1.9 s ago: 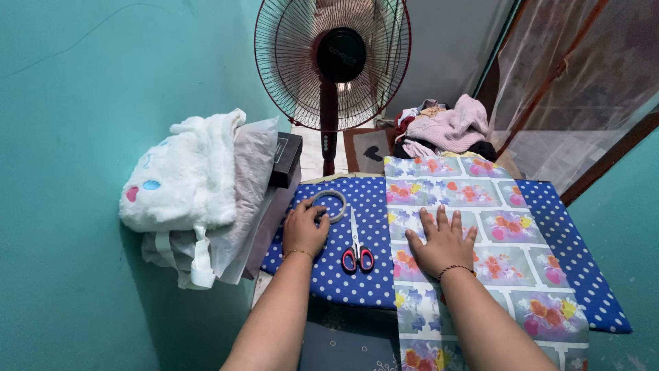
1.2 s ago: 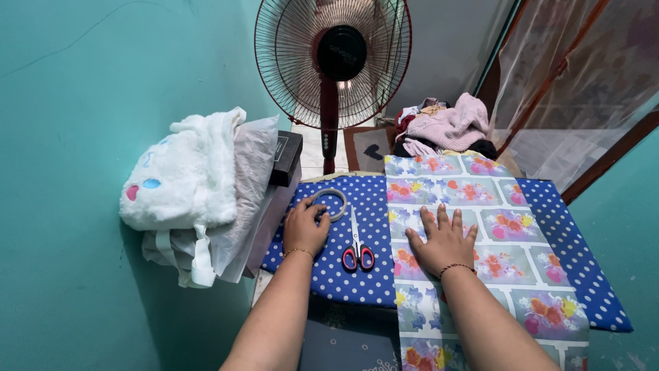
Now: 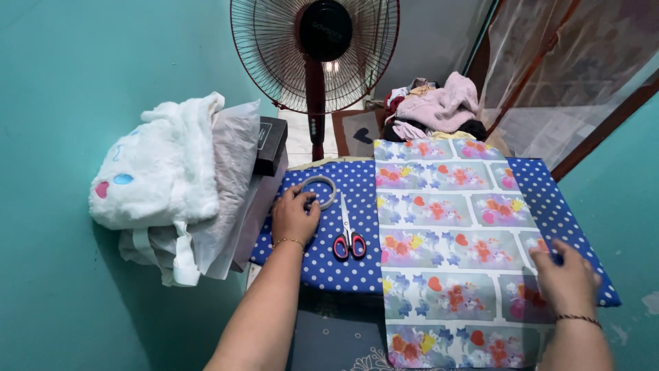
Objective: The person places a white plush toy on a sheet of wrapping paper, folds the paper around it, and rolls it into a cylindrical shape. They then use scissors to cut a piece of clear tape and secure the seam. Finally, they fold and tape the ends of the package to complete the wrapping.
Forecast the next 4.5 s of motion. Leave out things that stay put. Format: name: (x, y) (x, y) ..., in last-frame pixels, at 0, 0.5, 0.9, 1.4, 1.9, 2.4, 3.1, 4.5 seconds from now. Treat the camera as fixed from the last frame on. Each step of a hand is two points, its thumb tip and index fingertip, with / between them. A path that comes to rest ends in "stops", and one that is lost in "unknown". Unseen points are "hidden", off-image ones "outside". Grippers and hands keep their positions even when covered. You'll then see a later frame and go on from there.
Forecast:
floral wrapping paper sheet with white back: (456, 235) (458, 233) (493, 265) (572, 189) (438, 229) (429, 229) (441, 216) (441, 216)
white plush character pouch: (158, 172) (158, 172) (158, 172) (158, 172) (158, 172) (158, 172) (172, 172) (428, 215)
left hand: (316, 203)/(313, 196) (314, 204)/(311, 198) (315, 205)/(312, 197) (315, 206)/(312, 198) (334, 214)/(327, 200) (314, 196)/(307, 176) (182, 196)/(183, 175) (400, 305)/(400, 217)
right hand: (531, 247)/(555, 237) (504, 272)/(547, 252) (566, 251)/(561, 219) (474, 205)/(471, 169) (369, 231)/(368, 215) (383, 240)/(394, 210) (411, 233)/(419, 214) (440, 237)/(416, 209)

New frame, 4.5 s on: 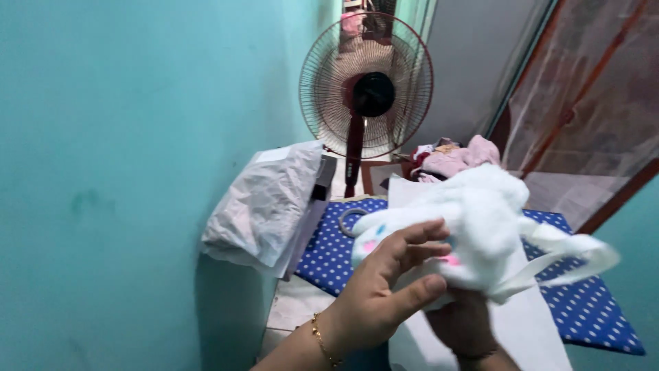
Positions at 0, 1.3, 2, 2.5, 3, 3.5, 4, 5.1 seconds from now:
white plush character pouch: (453, 235) (448, 304) (487, 282) (482, 304) (472, 317) (466, 316) (472, 317) (461, 284)
left hand: (433, 287)/(433, 229) (411, 278)/(392, 263) (430, 260)/(427, 238) (427, 325)/(417, 295) (427, 266)/(410, 259) (448, 266)/(439, 271) (493, 309)/(479, 288) (435, 273)/(430, 265)
right hand: (461, 264)/(440, 241) (501, 291)/(495, 295) (549, 280)/(526, 258) (556, 314)/(517, 313) (522, 329)/(509, 319) (521, 325)/(505, 312) (520, 325)/(514, 302) (486, 214)/(486, 199)

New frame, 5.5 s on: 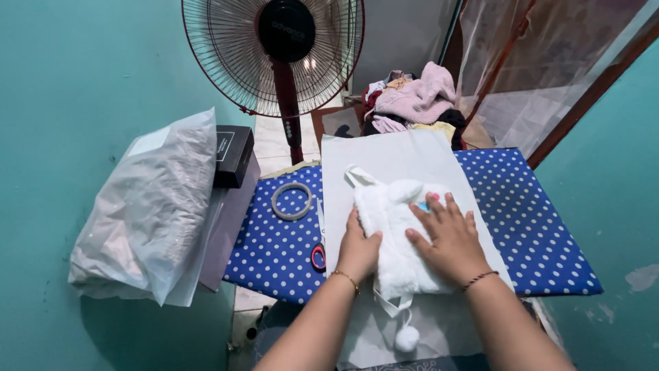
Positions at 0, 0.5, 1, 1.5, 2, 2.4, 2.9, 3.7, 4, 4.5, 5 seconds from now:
white plush character pouch: (412, 237) (404, 234) (405, 232) (406, 231) (406, 229) (405, 227) (406, 228) (413, 230) (417, 237) (422, 212) (414, 252)
left hand: (379, 233)/(358, 208) (372, 234)/(363, 198) (380, 292)/(382, 278) (381, 292)/(379, 288) (380, 281)/(383, 277) (370, 278)/(385, 255) (379, 292)/(381, 253) (372, 258)/(347, 219) (376, 234)/(366, 220) (377, 204)/(386, 188) (341, 232)/(358, 225)
right hand: (408, 235)/(413, 207) (402, 249)/(399, 224) (402, 335)/(400, 317) (398, 321)/(393, 304) (400, 321)/(394, 300) (388, 278)/(393, 257) (403, 287)/(403, 254) (450, 216)/(476, 204) (445, 222)/(444, 202) (464, 246)/(453, 217) (450, 302)/(438, 278)

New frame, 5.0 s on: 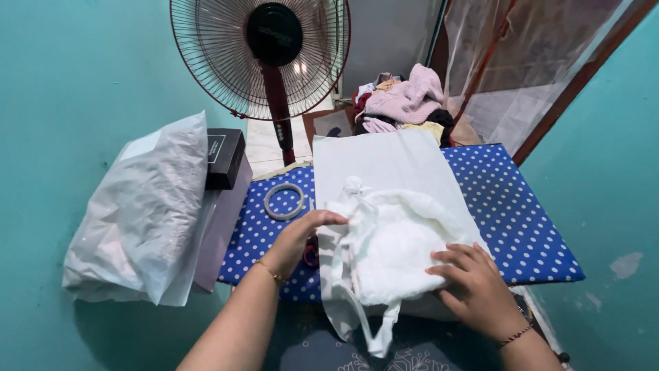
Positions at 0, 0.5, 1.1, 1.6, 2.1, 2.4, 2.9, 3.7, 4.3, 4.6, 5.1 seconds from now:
white plush character pouch: (404, 245) (399, 243) (408, 239) (409, 238) (404, 228) (399, 229) (399, 226) (395, 230) (390, 217) (386, 213) (395, 233)
left hand: (332, 228)/(349, 221) (362, 232)/(353, 222) (400, 231)/(388, 217) (390, 217)/(399, 233) (374, 237)/(370, 231) (372, 221)/(360, 224) (388, 243)/(375, 220) (396, 242)/(385, 224) (386, 214)/(363, 210) (375, 203)/(352, 193) (376, 211)/(363, 220)
right hand: (441, 293)/(429, 269) (437, 285)/(427, 265) (434, 287)/(424, 265) (402, 299)/(394, 275) (394, 239)/(398, 237) (385, 252)/(394, 244) (387, 228)/(394, 222) (390, 227)/(389, 228) (394, 221)/(405, 214) (382, 196)/(388, 196) (389, 210)/(396, 214)

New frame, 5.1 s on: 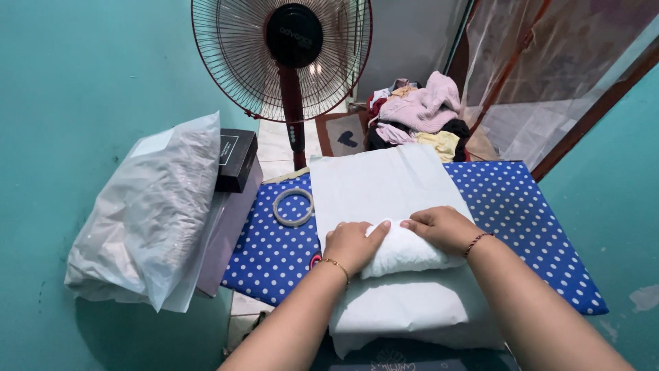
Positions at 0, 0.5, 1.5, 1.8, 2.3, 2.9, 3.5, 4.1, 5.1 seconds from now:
floral wrapping paper sheet with white back: (399, 247) (399, 247) (399, 247) (399, 247) (399, 247) (409, 259) (477, 267) (460, 270) (426, 244)
white plush character pouch: (407, 249) (404, 252) (405, 256) (407, 253) (404, 258) (408, 229) (420, 226) (429, 228) (418, 263)
left hand: (389, 227)/(374, 234) (392, 229)/(391, 229) (320, 304)/(344, 294) (343, 263)/(352, 230) (390, 234)/(388, 229) (337, 297)/(317, 309) (450, 338)/outside (387, 274)/(397, 258) (386, 274)/(388, 274)
right hand: (403, 225)/(409, 230) (406, 232)/(400, 201) (405, 236)/(392, 232) (410, 233)/(407, 233) (406, 239)/(400, 236) (425, 201)/(426, 222) (434, 199)/(436, 215) (447, 200)/(448, 220) (409, 235)/(418, 232)

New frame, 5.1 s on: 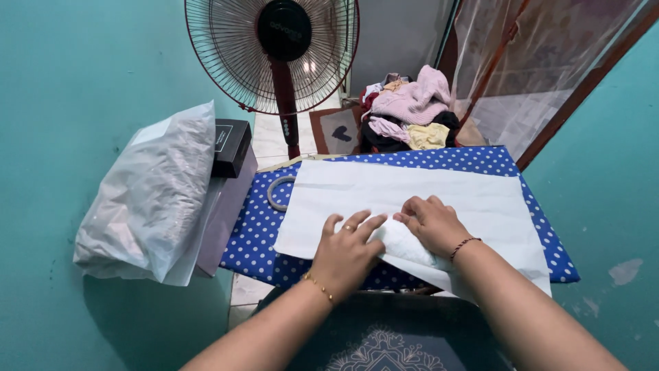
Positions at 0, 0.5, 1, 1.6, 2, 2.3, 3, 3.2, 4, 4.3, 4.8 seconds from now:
floral wrapping paper sheet with white back: (410, 222) (408, 218) (406, 217) (413, 218) (422, 220) (421, 222) (424, 214) (424, 216) (426, 218) (426, 216) (428, 211)
white plush character pouch: (405, 242) (398, 228) hidden hidden hidden hidden hidden hidden hidden hidden hidden
left hand: (374, 253)/(376, 253) (377, 238)/(376, 231) (382, 209)/(371, 203) (412, 233)/(403, 201) (414, 232)/(405, 206) (422, 226)/(408, 208) (411, 202)/(395, 200) (415, 226)/(398, 202) (417, 200)/(406, 199) (416, 188)/(403, 195) (423, 174)/(403, 187)
right hand: (396, 217)/(406, 215) (410, 258)/(415, 233) (410, 218)/(419, 228) (480, 224)/(472, 212) (524, 215)/(529, 214) (518, 196)/(526, 180) (406, 241)/(419, 208) (406, 241)/(419, 207) (410, 223)/(423, 206) (408, 209)/(422, 199) (413, 223)/(424, 188)

